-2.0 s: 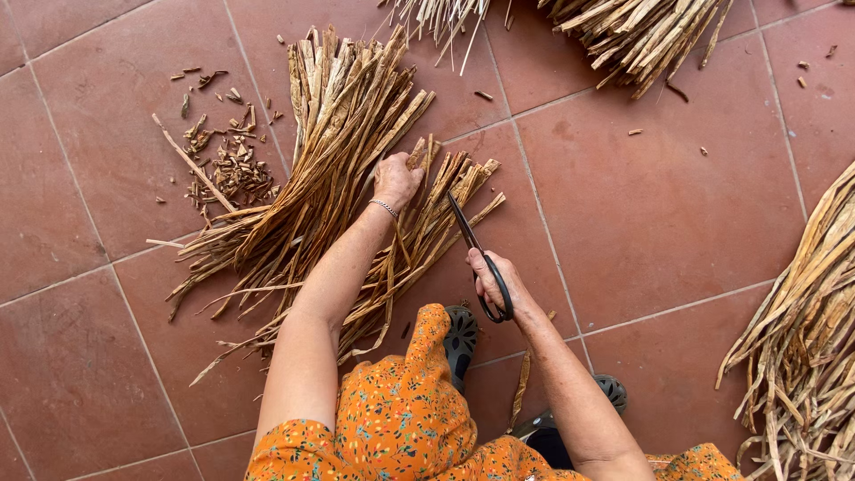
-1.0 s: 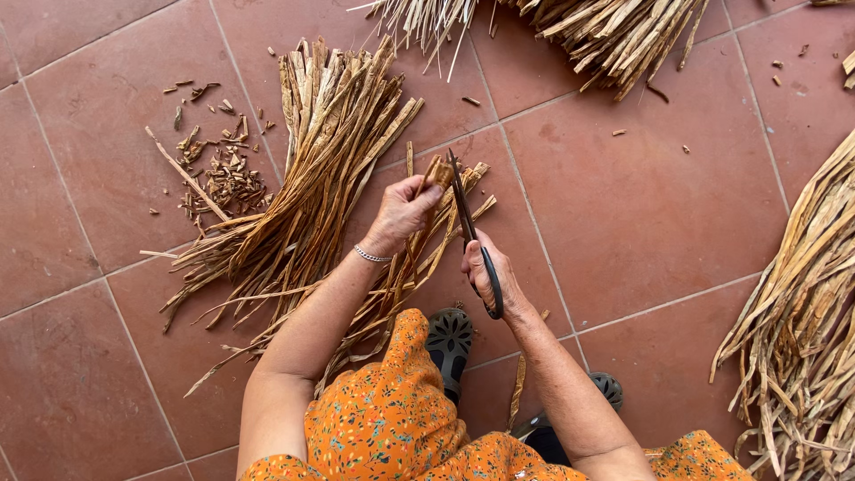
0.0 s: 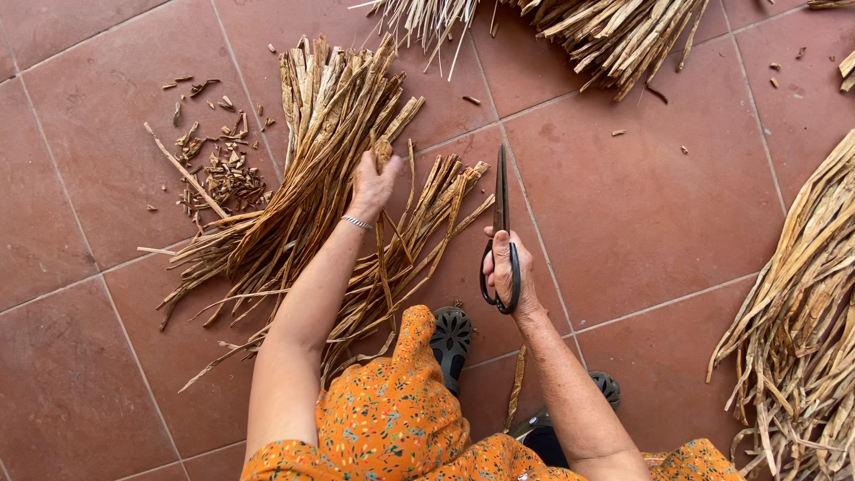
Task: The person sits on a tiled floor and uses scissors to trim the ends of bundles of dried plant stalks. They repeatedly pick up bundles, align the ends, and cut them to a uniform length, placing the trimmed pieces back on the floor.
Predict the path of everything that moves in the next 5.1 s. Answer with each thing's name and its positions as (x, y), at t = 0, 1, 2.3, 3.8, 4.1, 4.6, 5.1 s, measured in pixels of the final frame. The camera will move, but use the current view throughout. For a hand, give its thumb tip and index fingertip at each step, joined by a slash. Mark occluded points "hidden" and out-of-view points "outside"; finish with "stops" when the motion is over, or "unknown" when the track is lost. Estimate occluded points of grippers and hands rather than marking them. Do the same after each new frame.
black metal scissors: (501, 230) (481, 237) (506, 225) (483, 229) (480, 233) (497, 226) (490, 239)
small bundle of dried brown stalks: (397, 257) (408, 262) (405, 264) (403, 272) (402, 276) (400, 267) (402, 259)
left hand: (397, 158)/(387, 160) (451, 196)/(450, 197) (454, 208)/(434, 196) (447, 183)/(447, 179) (446, 184)/(449, 184) (420, 171)/(424, 191) (441, 184)/(429, 174)
right hand: (501, 232)/(486, 234) (480, 241)/(472, 233) (506, 227)/(491, 230) (488, 244)/(471, 218) (478, 247)/(473, 218) (497, 233)/(481, 229) (490, 239)/(479, 247)

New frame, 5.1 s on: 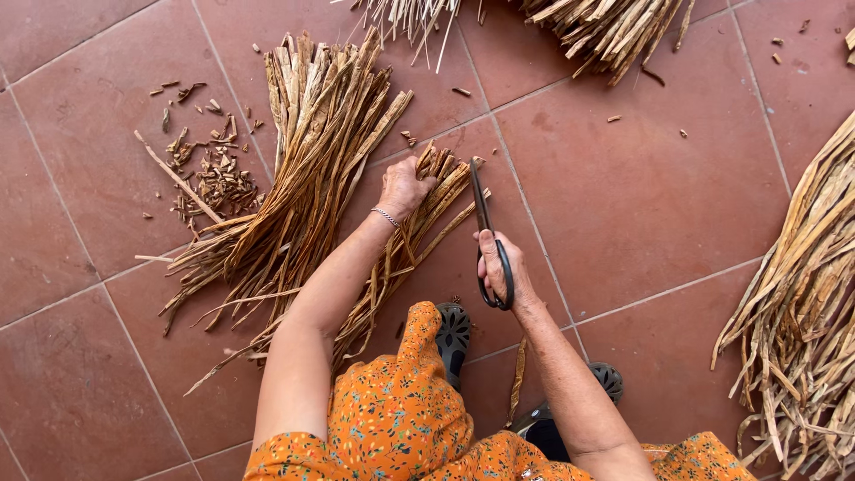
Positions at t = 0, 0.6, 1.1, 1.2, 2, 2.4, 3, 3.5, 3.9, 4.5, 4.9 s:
black metal scissors: (486, 232) (478, 225) (475, 228) (476, 229) (507, 222) (493, 229) (481, 229) (516, 216) (505, 230) (487, 230) (489, 233)
left hand: (436, 179)/(424, 169) (441, 184)/(439, 182) (451, 188)/(451, 186) (450, 187)/(450, 186) (454, 191)/(438, 175) (445, 182)/(443, 170) (450, 191)/(450, 187) (449, 190)/(438, 182) (448, 192)/(445, 182) (455, 197)/(455, 193) (452, 199)/(453, 196)
right hand: (485, 233)/(476, 241) (476, 231)/(472, 219) (474, 236)/(472, 221) (475, 236)/(472, 221) (504, 224)/(493, 229) (489, 232)/(488, 227) (476, 234)/(477, 225) (516, 219)/(503, 223) (499, 232)/(492, 235) (484, 235)/(482, 230) (489, 235)/(480, 238)

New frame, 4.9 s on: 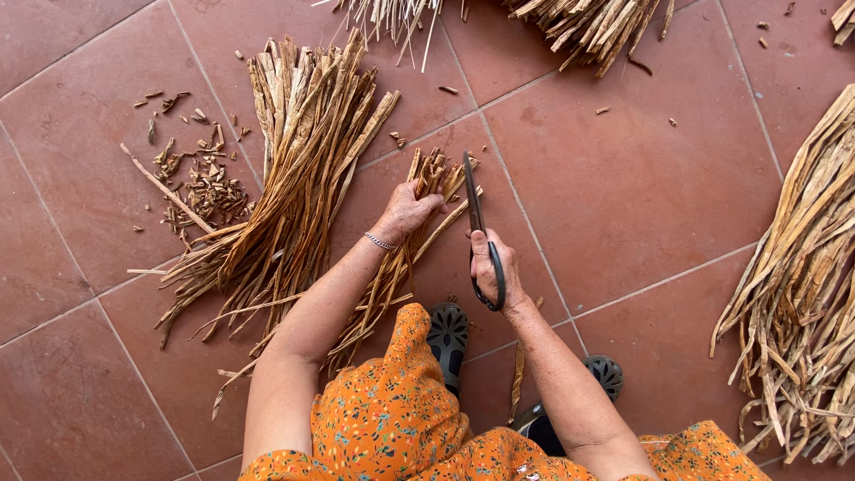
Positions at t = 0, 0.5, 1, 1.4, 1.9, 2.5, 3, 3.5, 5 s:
black metal scissors: (478, 230) (496, 227) (509, 219) (500, 225) (479, 228) (477, 230) (488, 224) (476, 233) (467, 231)
left hand: (440, 197)/(441, 195) (443, 194)/(430, 183) (459, 210)/(449, 198) (460, 206)/(456, 193) (451, 202)/(450, 189) (450, 201)/(449, 188) (399, 176)/(394, 169) (409, 178)/(405, 179) (419, 197)/(419, 196)
right hand: (478, 232)/(470, 236) (495, 230)/(484, 235) (509, 221)/(496, 225) (496, 228)/(494, 224) (476, 233)/(476, 225) (473, 233)/(472, 231) (483, 225)/(478, 234) (470, 235)/(470, 245) (459, 230)/(461, 238)

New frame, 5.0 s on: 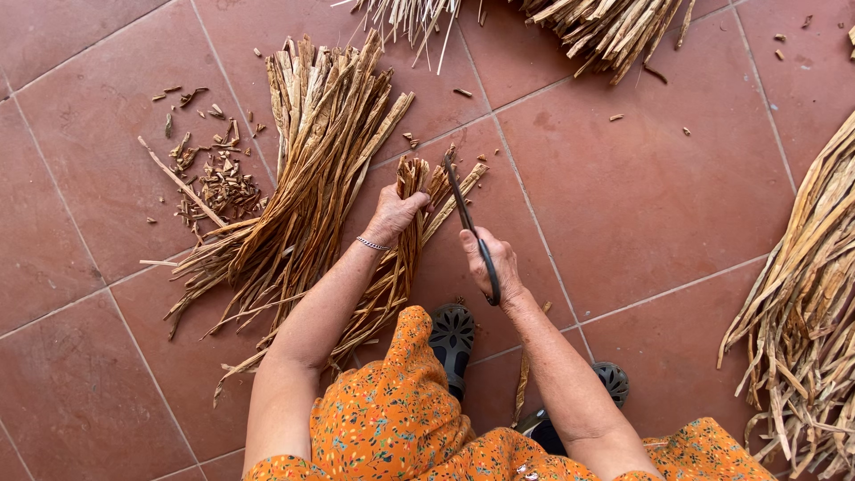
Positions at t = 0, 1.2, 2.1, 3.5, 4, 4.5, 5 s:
black metal scissors: (473, 234) (478, 224) (474, 231) (508, 207) (471, 224) (477, 227) (488, 229)
left hand: (426, 199)/(426, 198) (433, 202)/(433, 195) (436, 197)/(436, 197) (435, 192)/(435, 192) (441, 192)/(437, 196) (441, 189)/(440, 189) (435, 194)/(426, 189)
right hand: (465, 233)/(467, 241) (470, 228)/(472, 223) (463, 233)/(467, 228) (515, 208)/(494, 211) (476, 226)/(465, 226) (482, 224)/(467, 236) (491, 227)/(477, 235)

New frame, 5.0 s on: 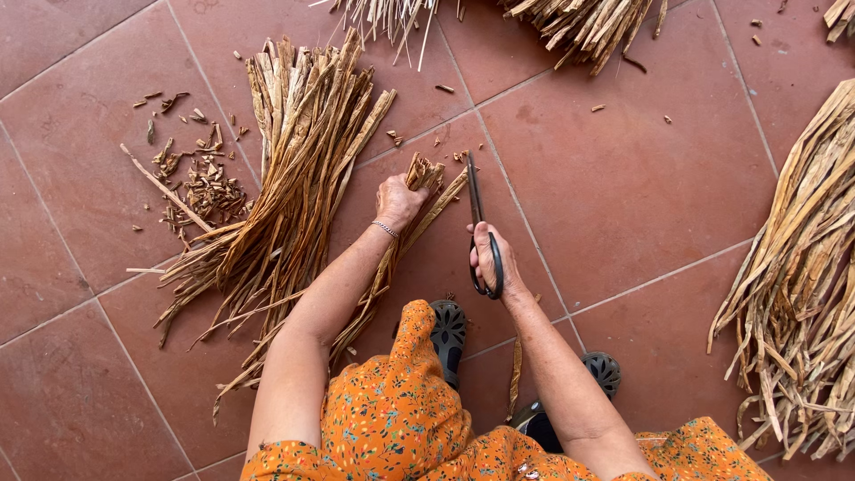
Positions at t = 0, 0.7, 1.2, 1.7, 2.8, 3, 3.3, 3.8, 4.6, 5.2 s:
small bundle of dried brown stalks: (386, 266) (386, 261) (387, 261) (385, 264) (391, 263) (397, 263) (400, 267) (354, 234) (404, 256) (404, 263)
left hand: (425, 191)/(417, 187) (430, 192)/(429, 185) (434, 192)/(427, 177) (431, 192)/(428, 180) (438, 198)/(437, 189) (440, 189)/(439, 189) (439, 193)/(437, 193) (374, 124)/(362, 123) (430, 180)/(426, 178) (429, 190)/(427, 192)
right hand: (481, 223)/(469, 232) (464, 226)/(463, 226) (488, 215)/(475, 224) (488, 221)/(477, 234) (476, 223)/(475, 225) (468, 229)/(469, 226) (477, 220)/(468, 228) (478, 226)/(469, 234) (473, 219)/(467, 203) (470, 221)/(462, 206)

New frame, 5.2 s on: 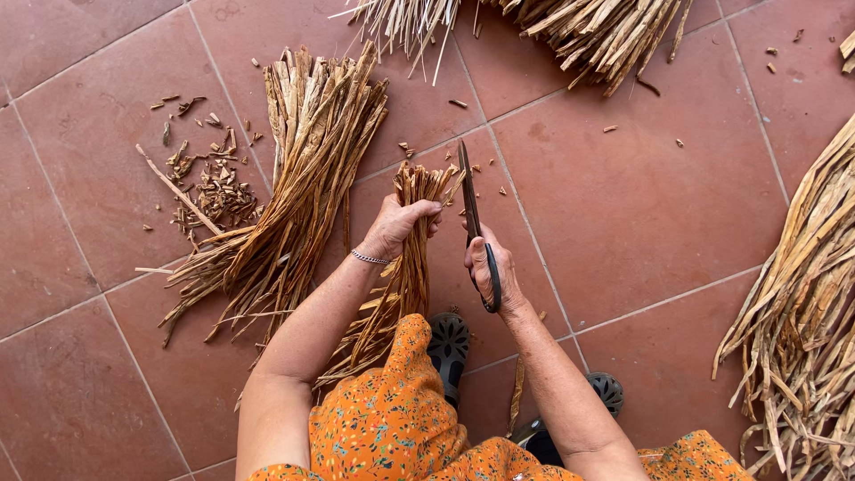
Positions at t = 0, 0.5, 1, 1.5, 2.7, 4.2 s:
black metal scissors: (476, 230) (479, 230) (472, 230) (469, 231) (489, 205) (514, 267)
small bundle of dried brown stalks: (409, 277) (407, 275) (407, 277) (410, 281) (406, 279) (344, 135)
left hand: (436, 205)/(434, 207) (433, 191)/(432, 190) (432, 190)/(429, 186) (443, 203)/(440, 202) (438, 205)/(438, 199) outside
right hand: (476, 237)/(468, 221) (473, 242)/(471, 227) (467, 240)/(468, 225) (466, 238)/(463, 226) (477, 228)/(500, 195) (553, 171)/(556, 152)

